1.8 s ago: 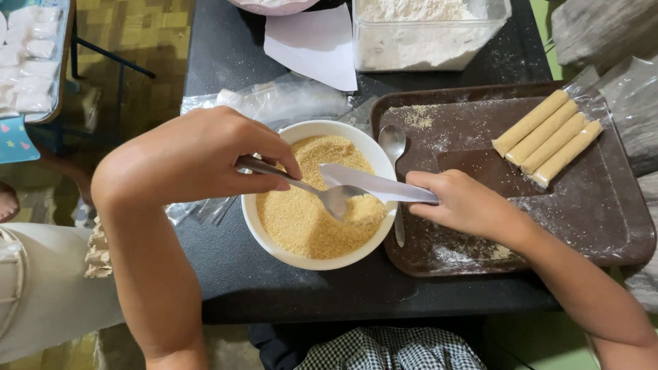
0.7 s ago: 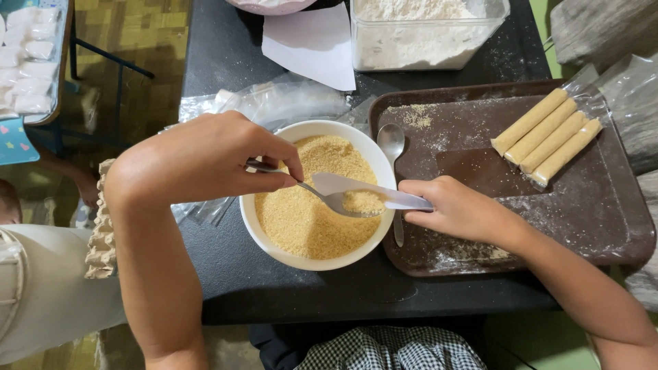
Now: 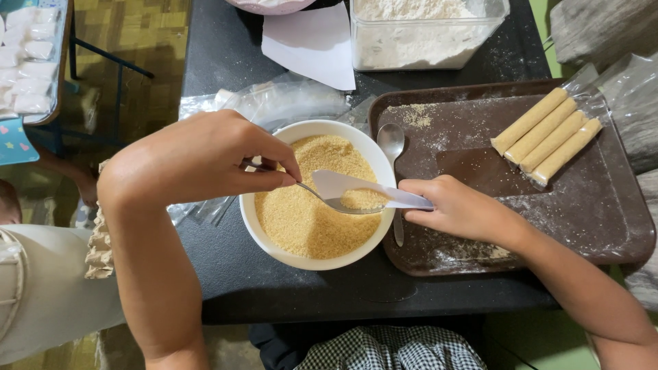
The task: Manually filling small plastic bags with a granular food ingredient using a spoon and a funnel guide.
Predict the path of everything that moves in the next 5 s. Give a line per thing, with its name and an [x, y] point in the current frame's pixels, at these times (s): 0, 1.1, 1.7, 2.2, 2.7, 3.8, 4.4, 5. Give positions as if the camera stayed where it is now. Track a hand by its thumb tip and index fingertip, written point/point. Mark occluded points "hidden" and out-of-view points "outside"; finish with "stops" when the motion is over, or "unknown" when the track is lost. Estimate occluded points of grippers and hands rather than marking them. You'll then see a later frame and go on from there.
large metal spoon: [313, 191] [305, 194] [305, 193] [303, 188] [302, 183] [310, 194] [290, 196] [285, 153]
white paper funnel: [370, 191] [395, 148] [419, 133] [506, 81] hidden [365, 194] [375, 170] [384, 157]
narrow plastic bag of yellow granules: hidden [461, 216] [464, 215] [471, 213] [515, 200] hidden hidden hidden
left hand: [285, 180]/[297, 189] [276, 191]/[287, 184] [276, 187]/[285, 185] [274, 180]/[284, 180] [270, 177]/[281, 178] [286, 185]/[297, 188] [259, 196]/[267, 188] [231, 162]/[274, 169]
right hand: [408, 216]/[411, 213] [408, 187]/[398, 182] [421, 182]/[437, 191] [455, 154]/[462, 175] [610, 162]/[640, 173] [400, 216]/[401, 208] [409, 198]/[408, 195] [415, 188]/[421, 184]

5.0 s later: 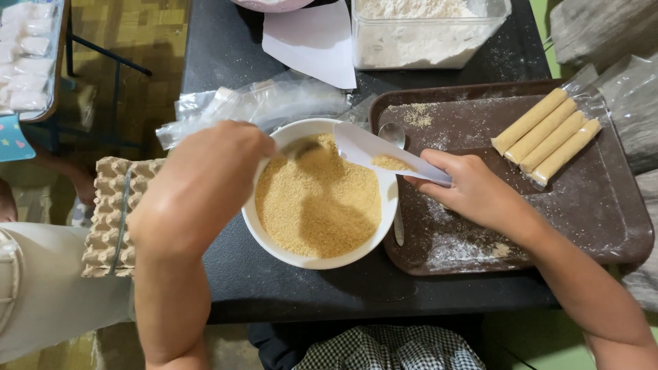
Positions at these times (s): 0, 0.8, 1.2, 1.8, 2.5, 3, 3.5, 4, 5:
large metal spoon: [288, 151] [301, 169] [279, 193] [305, 163] [316, 174] [249, 195] [298, 149] [303, 174] [296, 188]
white paper funnel: [386, 156] [388, 155] [392, 150] [389, 152] [389, 151] [388, 153] [388, 154] [387, 156] [373, 183]
narrow plastic bag of yellow granules: hidden hidden [452, 203] [450, 206] [450, 206] [450, 206] [449, 207] [450, 207] [505, 207]
left hand: [233, 160]/[276, 167] [274, 163]/[285, 169] [250, 185]/[259, 192] [275, 151]/[286, 160] [298, 169]/[302, 167] [219, 186]/[222, 195] [273, 139]/[278, 149] [284, 168]/[286, 172] [265, 181]/[276, 182]
right hand: [417, 187]/[422, 183] [419, 186]/[423, 183] [417, 181]/[423, 181] [417, 185]/[417, 180] [419, 185]/[426, 186] [416, 185]/[411, 179] [419, 186]/[409, 179] [417, 188]/[418, 183] [407, 210]/[411, 204]

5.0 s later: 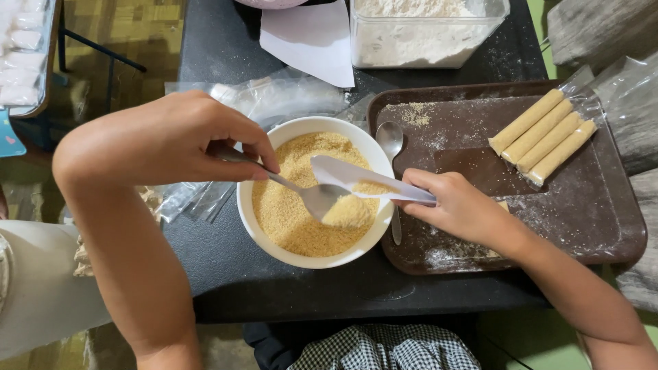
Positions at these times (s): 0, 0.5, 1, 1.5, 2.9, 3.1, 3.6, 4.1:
large metal spoon: [293, 186] [310, 183] [313, 185] [312, 180] [309, 187] [295, 168] [282, 152] [280, 151]
white paper funnel: [370, 182] [368, 186] [367, 186] [370, 180] [391, 145] [396, 142] [413, 133] [439, 116]
narrow plastic bag of yellow granules: [502, 207] [502, 206] [503, 206] [504, 206] [445, 214] [444, 213] [447, 210] [452, 206]
left hand: [262, 179]/[273, 180] [283, 170]/[284, 181] [288, 171]/[297, 180] [281, 175]/[291, 174] [280, 183]/[290, 181] [271, 166]/[274, 170] [256, 148]/[256, 156] [255, 149]/[254, 155]
right hand: [404, 210]/[409, 203] [403, 211]/[411, 207] [401, 209]/[409, 208] [400, 206]/[411, 210] [407, 186]/[393, 172] [409, 185]/[401, 181] [417, 184]/[425, 192] [431, 174]/[432, 187]

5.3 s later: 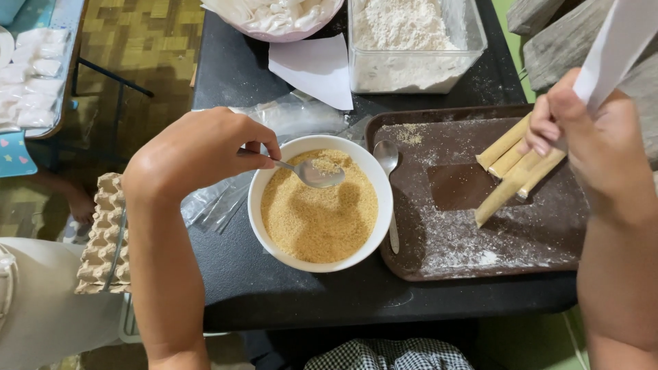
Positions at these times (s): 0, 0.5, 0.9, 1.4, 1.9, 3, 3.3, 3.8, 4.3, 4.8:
large metal spoon: [291, 168] [293, 172] [293, 173] [286, 175] [311, 194] [321, 196] [323, 197] [325, 198] [320, 190] [319, 200]
white paper funnel: [617, 49] [610, 55] [605, 59] [376, 164] [379, 156] [364, 193] [364, 194] [362, 195] [360, 194] [367, 182]
narrow plastic bag of yellow granules: [509, 187] [535, 176] [528, 194] hidden hidden [501, 213] stops
left hand: [270, 165]/[269, 169] [272, 168]/[271, 171] [273, 172]/[273, 177] [257, 170]/[272, 179] [297, 191]/[302, 194] [298, 190]/[306, 196] [299, 189]/[308, 199] [299, 184]/[309, 197] [286, 179]/[304, 177] [286, 193]/[306, 189]
right hand: [562, 91]/[555, 121] [632, 100]/[614, 131] [572, 119]/[559, 135] [402, 194]/[406, 184] [401, 181]/[410, 197] [404, 192]/[413, 216] [404, 193]/[410, 217] [402, 194]/[410, 219] [403, 192]/[409, 219] [410, 185]/[403, 211]

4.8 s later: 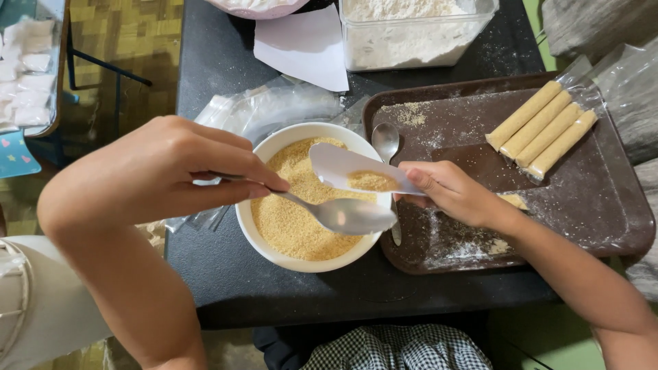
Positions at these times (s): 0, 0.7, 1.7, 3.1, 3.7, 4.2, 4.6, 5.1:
large metal spoon: [300, 201] [286, 186] [281, 175] [289, 173] stops
white paper funnel: [362, 173] [375, 159] [394, 145] outside outside [612, 13] [602, 26] [628, 30]
narrow plastic bag of yellow granules: [511, 200] [509, 199] [447, 199] [519, 187] [559, 181] [569, 159] stops
left hand: [260, 196]/[285, 189] [259, 184]/[268, 182] [255, 176]/[264, 174] [264, 174]/[273, 171] [271, 177]/[280, 171] stops
right hand: [408, 175]/[402, 202] [418, 170]/[399, 188] [430, 166]/[402, 182] outside outside/[646, 102] [631, 39]/[608, 63] [619, 51]/[594, 69] [640, 60]/[598, 79]

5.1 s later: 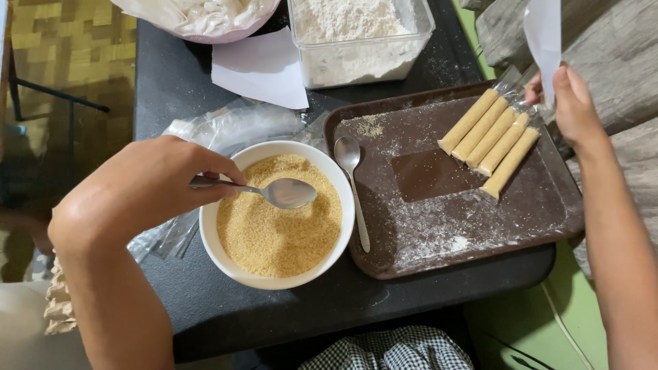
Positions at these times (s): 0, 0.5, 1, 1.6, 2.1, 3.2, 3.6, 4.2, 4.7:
white paper funnel: [544, 44] [541, 59] [548, 68] [613, 58] [589, 68] [555, 73] [557, 73] [568, 64] [565, 67]
narrow plastic bag of yellow granules: [511, 161] [509, 166] [510, 162] [510, 163] [511, 163] [517, 153] [517, 153] [522, 146] [520, 147]
right hand: [556, 69]/[528, 87] [551, 85]/[518, 104] [556, 98]/[516, 112] [614, 95]/[569, 106] [555, 128]/[574, 115] [540, 123]/[555, 125] [539, 120]/[549, 121] [543, 111]/[554, 112] [541, 113]/[550, 112]

